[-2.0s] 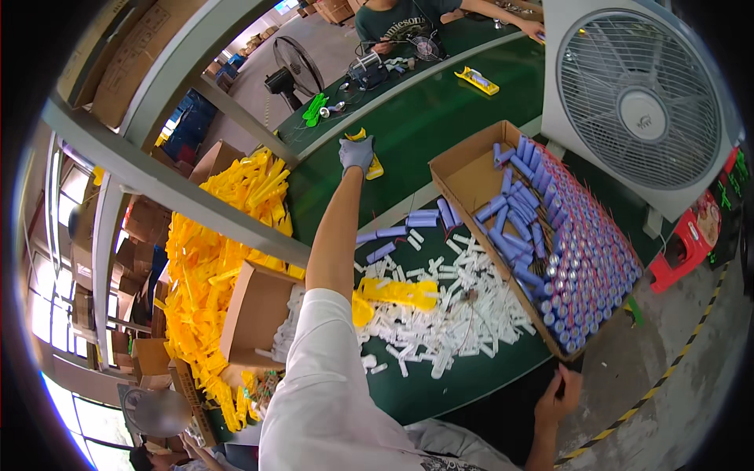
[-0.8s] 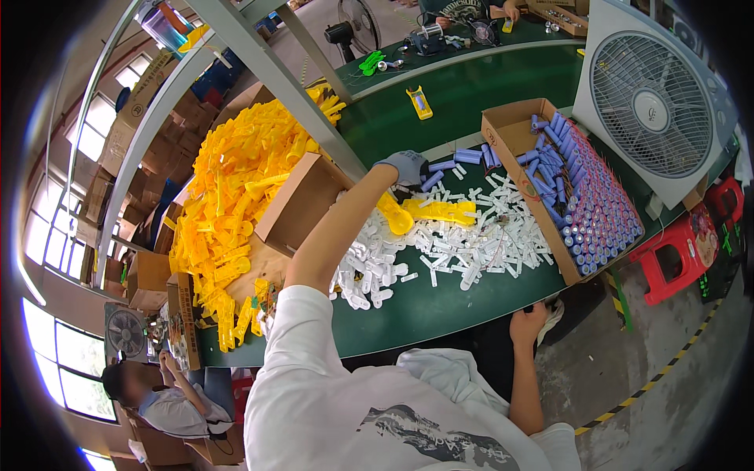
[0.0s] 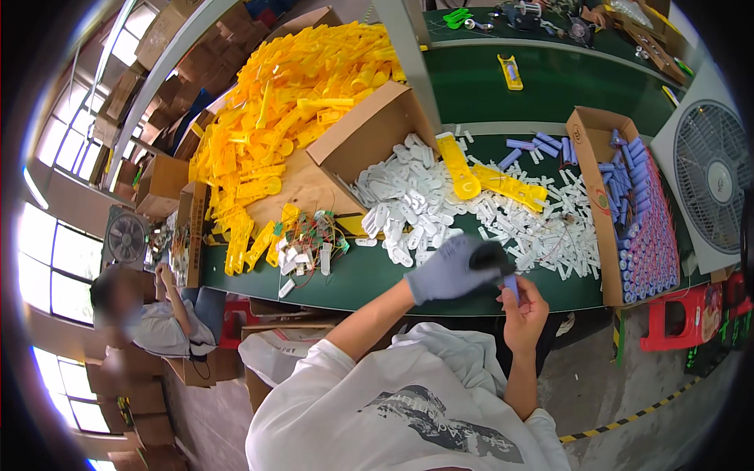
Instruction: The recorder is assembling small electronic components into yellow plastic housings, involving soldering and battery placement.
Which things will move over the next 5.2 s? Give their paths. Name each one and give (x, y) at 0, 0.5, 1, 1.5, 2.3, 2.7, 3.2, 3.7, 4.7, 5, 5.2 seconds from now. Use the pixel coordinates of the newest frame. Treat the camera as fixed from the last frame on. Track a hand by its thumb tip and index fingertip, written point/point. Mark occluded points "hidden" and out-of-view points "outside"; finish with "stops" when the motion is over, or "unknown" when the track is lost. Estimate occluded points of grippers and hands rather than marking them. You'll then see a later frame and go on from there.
yellow plastic housing shell: (457, 166) (456, 170) (452, 227) (465, 291) (469, 287) (479, 281) (490, 261) (500, 268) (486, 235) (486, 242) (489, 246)
purple cylindrical battery: (510, 288) (573, 269) (540, 275) (557, 263) (520, 284) (531, 283) (530, 286) (540, 282) (548, 297) (536, 296) (534, 296)
green circuit board with wires: (566, 217) (566, 217) (566, 217) (535, 230) (481, 252) (485, 253) (488, 233) (502, 241) (512, 266) (515, 274) (507, 271)
small white plastic strip: hidden hidden (517, 270) (531, 266) (507, 295) (514, 291) hidden hidden hidden hidden hidden
left hand: (497, 268)/(495, 249) (461, 192)/(461, 173) (408, 245)/(414, 233) (450, 310)/(455, 274) (454, 305)/(468, 273) (461, 299)/(479, 268) (465, 284)/(479, 250) (475, 285)/(489, 256) (487, 246)/(501, 222) (479, 246)/(503, 230) (484, 256)/(499, 231)
right hand: (504, 292)/(510, 276) (564, 268)/(565, 261) (525, 265)/(539, 262) (533, 262)/(537, 258) (515, 290)/(512, 286) (520, 287)/(512, 270) (513, 289)/(518, 259) (533, 269)/(511, 262) (525, 280)/(537, 299) (507, 288)/(529, 298) (506, 285)/(525, 299)

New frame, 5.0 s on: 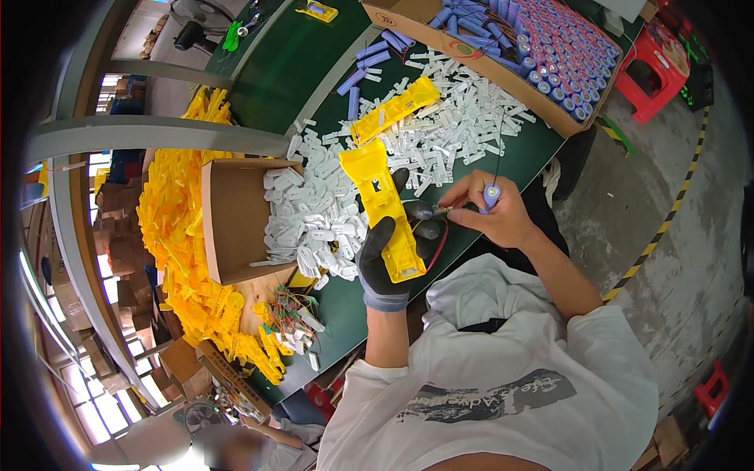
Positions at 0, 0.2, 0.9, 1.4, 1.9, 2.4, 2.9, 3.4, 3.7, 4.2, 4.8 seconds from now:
yellow plastic housing shell: (383, 212) (389, 211) (407, 213) (411, 212) (413, 215) (408, 211) (426, 206) stops
purple cylindrical battery: (490, 197) (489, 197) (499, 208) (489, 229) (481, 239) (490, 207) (472, 194) (478, 185) stops
green circuit board with wires: (438, 211) (431, 211) (440, 189) (438, 195) (433, 207) (434, 204) (422, 196) stops
left hand: (379, 222)/(398, 176) (394, 224)/(396, 179) (390, 209)/(408, 191) (411, 206)/(415, 195) (418, 214)/(423, 209) (415, 217)/(403, 181) (422, 204)/(409, 173) (418, 211)/(408, 186) (397, 208)/(409, 183) stops
right hand: (453, 219)/(482, 208) (450, 216)/(480, 210) (455, 200)/(487, 210) (449, 205)/(477, 215) (448, 214)/(472, 226) (449, 211)/(478, 217) (435, 203)/(465, 208) (436, 207)/(469, 199) (436, 207)/(468, 199) (437, 204)/(468, 200) (435, 199)/(470, 195)

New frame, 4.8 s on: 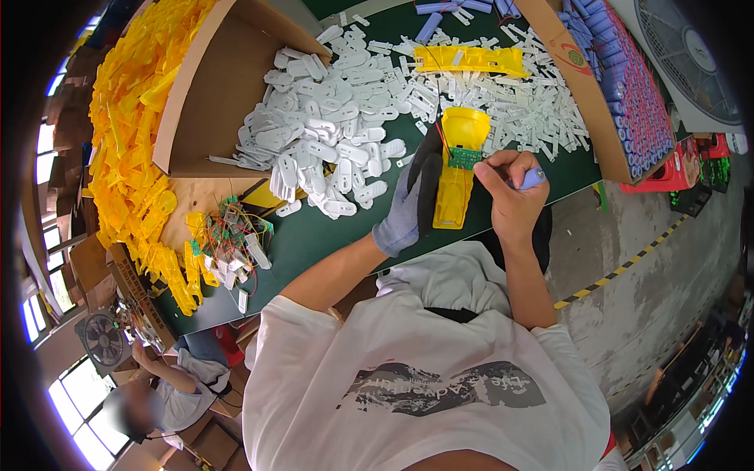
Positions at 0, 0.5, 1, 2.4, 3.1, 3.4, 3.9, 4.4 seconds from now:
purple cylindrical battery: (533, 178) (533, 177) (516, 175) (506, 175) (517, 172) (509, 166) (511, 159) (502, 170)
green circuit board with wires: (464, 158) (467, 157) (458, 155) (471, 158) (478, 162) (472, 164) (475, 171) (464, 177)
left hand: (435, 156)/(450, 131) (445, 161)/(448, 130) (441, 165)/(433, 129) (447, 160)/(449, 128) (448, 167)/(454, 139) (451, 169)/(458, 139) (456, 169)/(463, 139) (448, 171)/(452, 141)
right hand: (478, 168)/(514, 182) (479, 167)/(515, 181) (473, 168)/(500, 182) (472, 172)/(473, 149) (478, 175)/(481, 154) (477, 159)/(477, 151) (479, 161)/(479, 158) (466, 168)/(463, 168)

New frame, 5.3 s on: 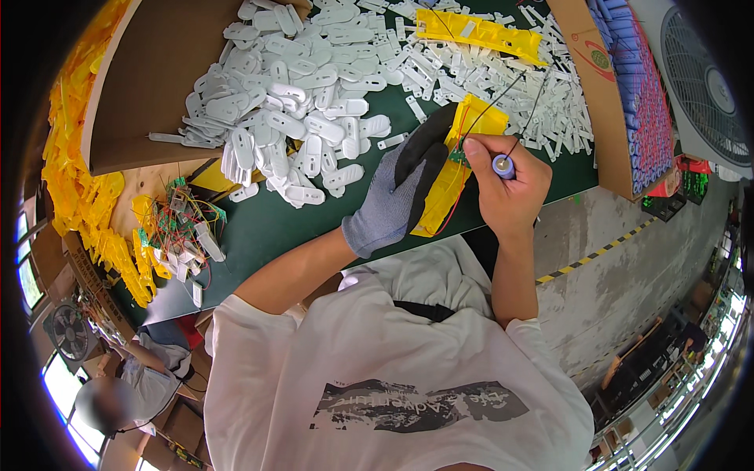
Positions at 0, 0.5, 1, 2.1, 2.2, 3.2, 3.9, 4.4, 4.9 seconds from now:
yellow plastic housing shell: (456, 166) (444, 161) (443, 160) (388, 181) (387, 184) (426, 188) (439, 188) (436, 192) (438, 195)
purple cylindrical battery: (503, 166) (503, 168) (492, 168) (449, 220) (450, 221) (494, 199) (448, 188) (462, 194) (451, 198)
green circuit board with wires: (461, 157) (452, 143) (451, 138) (363, 168) (360, 171) hidden hidden hidden hidden
left hand: (440, 154)/(448, 121) (435, 148)/(431, 111) (427, 144)/(427, 111) (315, 223)/(295, 191) (300, 237)/(275, 207) (394, 200)/(402, 183) (409, 201)/(417, 178) (420, 206)/(425, 184) (422, 212)/(427, 187)
right hand: (466, 143)/(471, 139) (473, 144)/(478, 153) (463, 144)/(467, 157) (423, 213)/(441, 184) (424, 214)/(440, 185) (466, 214)/(487, 201) (468, 201)/(472, 177) (475, 208)/(480, 186) (463, 206)/(457, 200)

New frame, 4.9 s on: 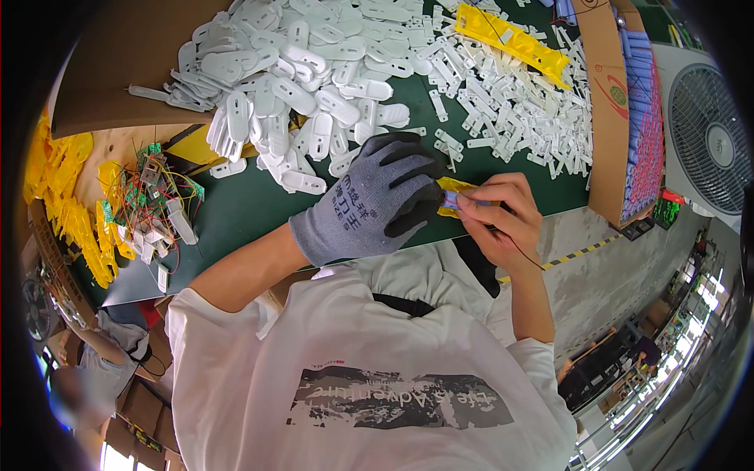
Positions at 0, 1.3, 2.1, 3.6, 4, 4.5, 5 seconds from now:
yellow plastic housing shell: (442, 195) (438, 195) (437, 197) (438, 200) (439, 198) (463, 167) (364, 137)
purple cylindrical battery: (454, 200) (457, 202) (452, 202) (458, 209) (460, 207) (485, 200) (366, 163)
green circuit board with wires: hidden hidden hidden hidden hidden (460, 151) (372, 111)
small white plastic clip: hidden hidden (532, 163) (488, 207) (488, 202) (495, 232) (381, 215)
left hand: (423, 211)/(435, 187) (418, 214)/(440, 186) (409, 209)/(432, 189) (424, 216)/(432, 190) (422, 212)/(434, 190) (392, 242)/(359, 219) (396, 183)/(359, 106)
right hand: (462, 210)/(462, 205) (459, 221)/(469, 204) (539, 166)/(546, 164) (489, 214)/(494, 204) (484, 213)/(485, 188) (467, 225)/(498, 203) (394, 237)/(406, 203)

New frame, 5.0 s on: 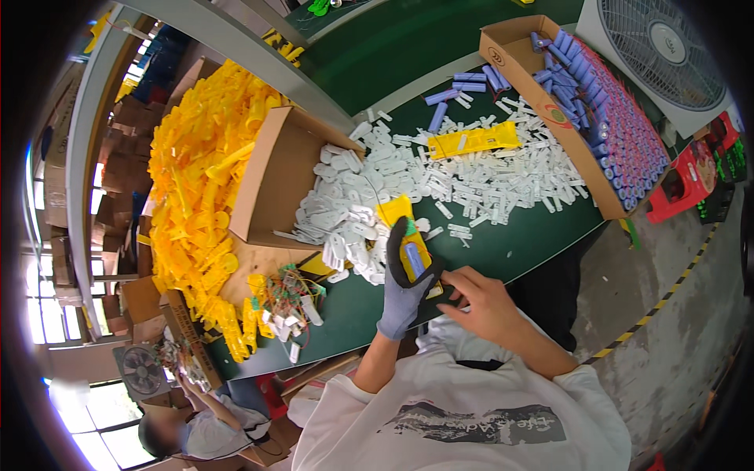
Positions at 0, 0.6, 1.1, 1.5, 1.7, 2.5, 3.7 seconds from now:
yellow plastic housing shell: (409, 245) (380, 244) (380, 210) (385, 219) (384, 226) (401, 224) (410, 228)
purple cylindrical battery: (415, 260) (389, 266) (388, 236) (390, 245) (385, 247) hidden hidden
green circuit board with wires: (408, 228) (376, 226) (375, 192) (381, 204) (380, 207) (399, 211) (405, 218)
small white plastic clip: (434, 291) (400, 290) (394, 258) (397, 266) (393, 272) hidden hidden
white oval plastic piece: hidden hidden (409, 221) (417, 199) (407, 205) hidden hidden
left hand: (437, 268)/(401, 228) (379, 240)/(374, 221) (381, 219)/(378, 195) (387, 226)/(360, 187) (376, 222)/(377, 195) (397, 219)/(400, 200) (398, 224)/(400, 205)
right hand: (446, 303)/(444, 278) (412, 204)/(413, 195) (408, 233)/(403, 215) (417, 201)/(418, 197) (415, 203)/(412, 200) (415, 226)/(411, 223) (419, 231)/(419, 221)

